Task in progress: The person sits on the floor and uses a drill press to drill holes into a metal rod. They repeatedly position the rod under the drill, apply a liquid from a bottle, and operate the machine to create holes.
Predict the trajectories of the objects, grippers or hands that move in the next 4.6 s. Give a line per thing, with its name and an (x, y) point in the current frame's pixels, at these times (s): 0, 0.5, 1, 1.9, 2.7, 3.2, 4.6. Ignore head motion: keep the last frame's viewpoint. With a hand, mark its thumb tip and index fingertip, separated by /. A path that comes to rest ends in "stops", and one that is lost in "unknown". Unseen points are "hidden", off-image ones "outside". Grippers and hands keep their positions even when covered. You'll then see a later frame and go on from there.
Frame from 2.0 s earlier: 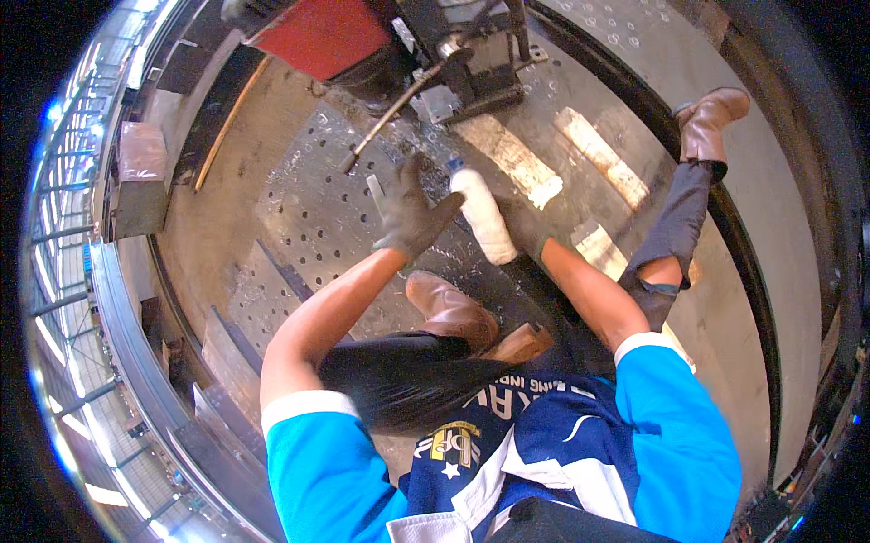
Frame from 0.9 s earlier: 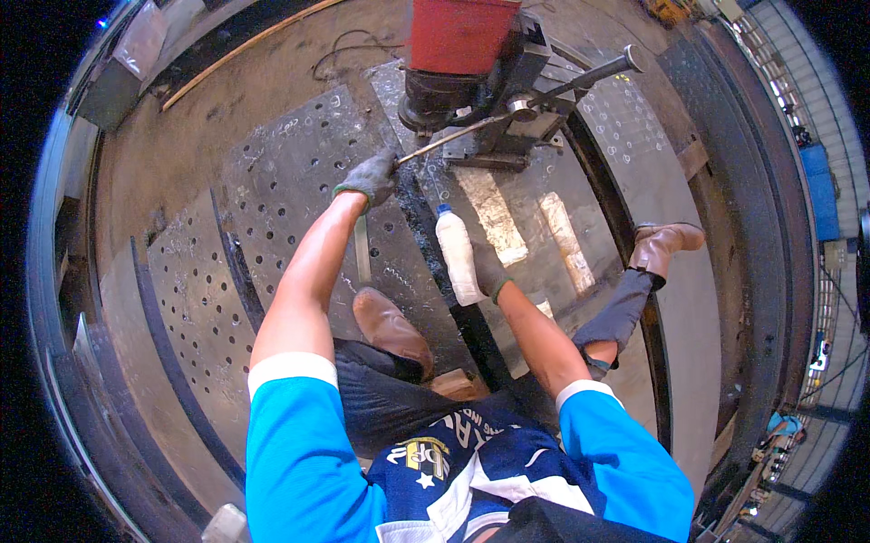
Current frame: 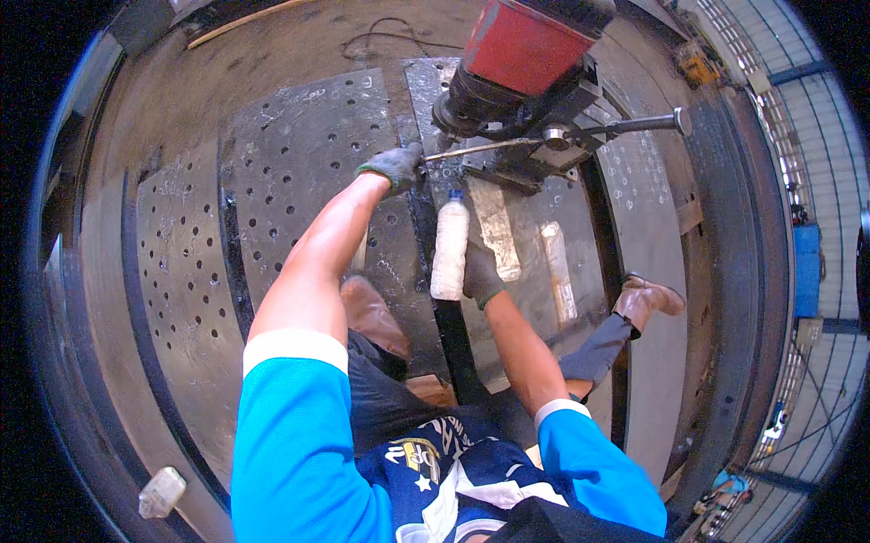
white plastic bottle with blue cap: (450, 248) (449, 254) (441, 254) (431, 252) (435, 251) (442, 248) (443, 243)
spoked metal drill press feed handle: (556, 137) (558, 137) (547, 136) (528, 130) (536, 131) (555, 137) hidden
right hand: (444, 256)/(445, 240) (458, 244)/(444, 242) (443, 244)/(433, 241) (437, 241)/(425, 238) (438, 239)/(429, 236) (448, 237)/(436, 234) (441, 244)/(441, 232)

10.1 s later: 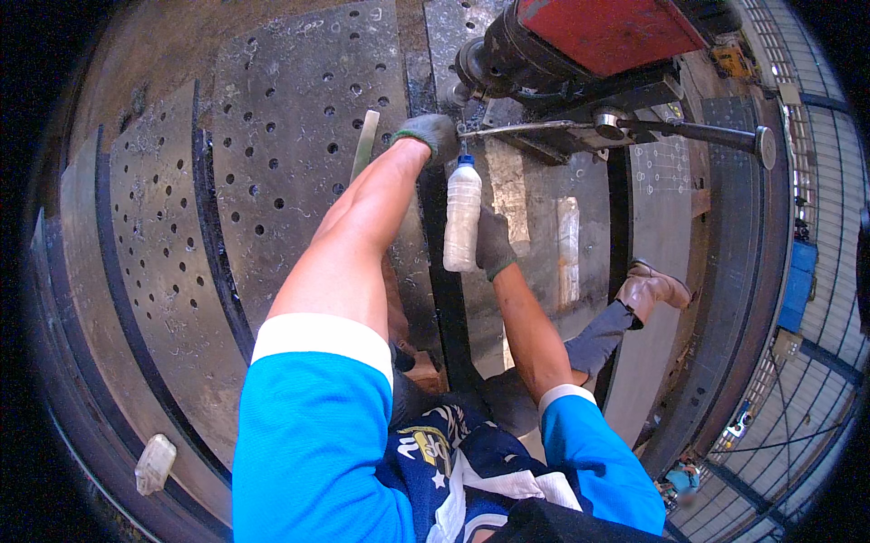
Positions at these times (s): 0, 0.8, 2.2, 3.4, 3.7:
white plastic bottle with blue cap: (462, 216) (469, 219) (473, 219) (477, 219) (503, 231)
right hand: (461, 216)/(459, 214) (467, 227)/(468, 210) (474, 216)/(472, 209) (480, 233)/(483, 210) (494, 235)/(500, 220)

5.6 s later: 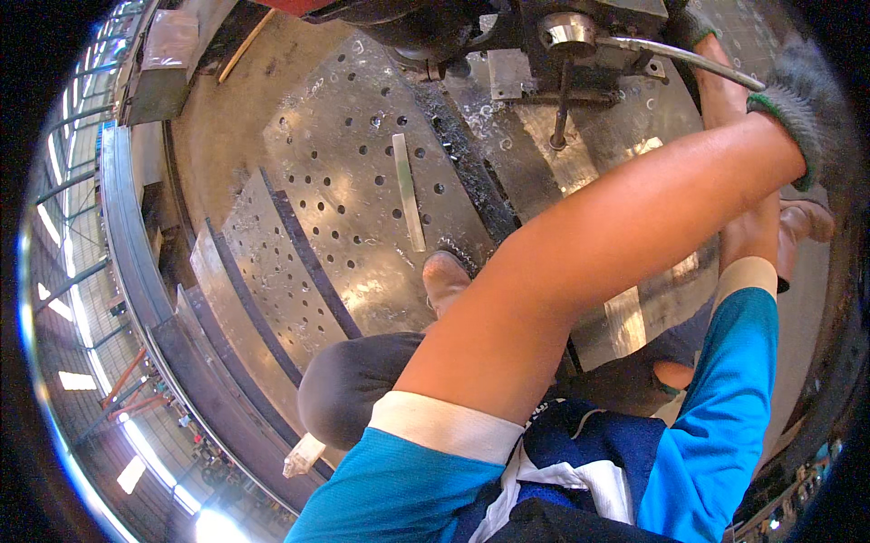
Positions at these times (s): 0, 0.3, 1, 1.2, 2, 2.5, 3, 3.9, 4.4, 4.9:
spoked metal drill press feed handle: hidden hidden hidden (746, 69) (642, 86) (441, 75) (434, 76) (435, 88) (441, 96) (636, 44)
flat metal strip: (408, 191) (408, 191) (408, 191) (408, 191) (401, 167) (430, 123) (440, 123) (511, 136) (475, 144) (449, 132)
right hand: (703, 73)/(703, 59) (712, 78)/(712, 63) (815, 137)/(814, 87) (800, 127)/(799, 82) (665, 108)/(664, 98) (670, 112)/(662, 104) (668, 109)/(662, 101) (671, 112)/(665, 104) (669, 111)/(667, 103) (677, 112)/(680, 126)

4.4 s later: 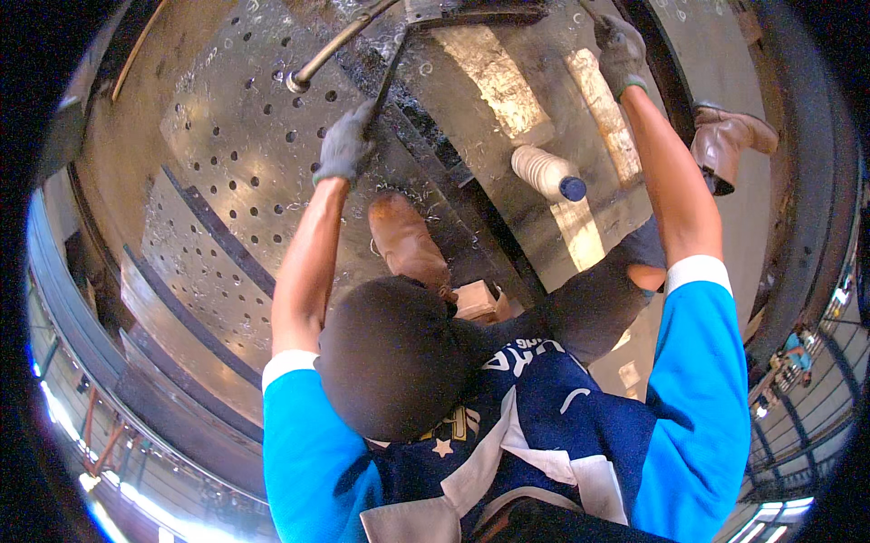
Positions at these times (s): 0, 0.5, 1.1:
spoked metal drill press feed handle: (347, 35) outside outside
flat metal strip: (389, 79) (348, 73) (372, 65)
left hand: (367, 130)/(372, 103) (362, 105)/(353, 89) (376, 102)/(383, 82)
right hand: (599, 25)/(595, 18) (608, 25)/(611, 38) (615, 26)/(616, 40)

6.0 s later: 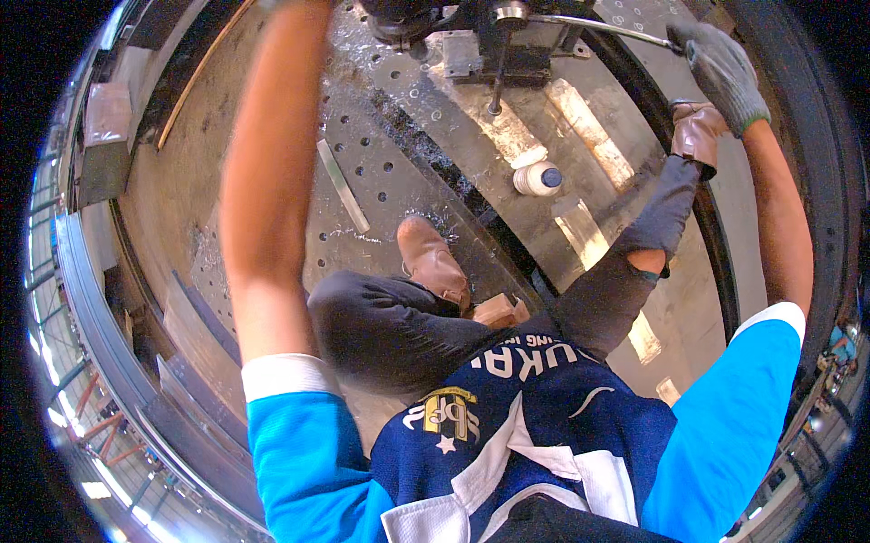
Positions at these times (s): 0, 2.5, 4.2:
spoked metal drill press feed handle: (511, 15) (582, 38) (596, 51)
right hand: (690, 44)/(682, 27) (642, 76)/(640, 58) (632, 25)/(615, 20)

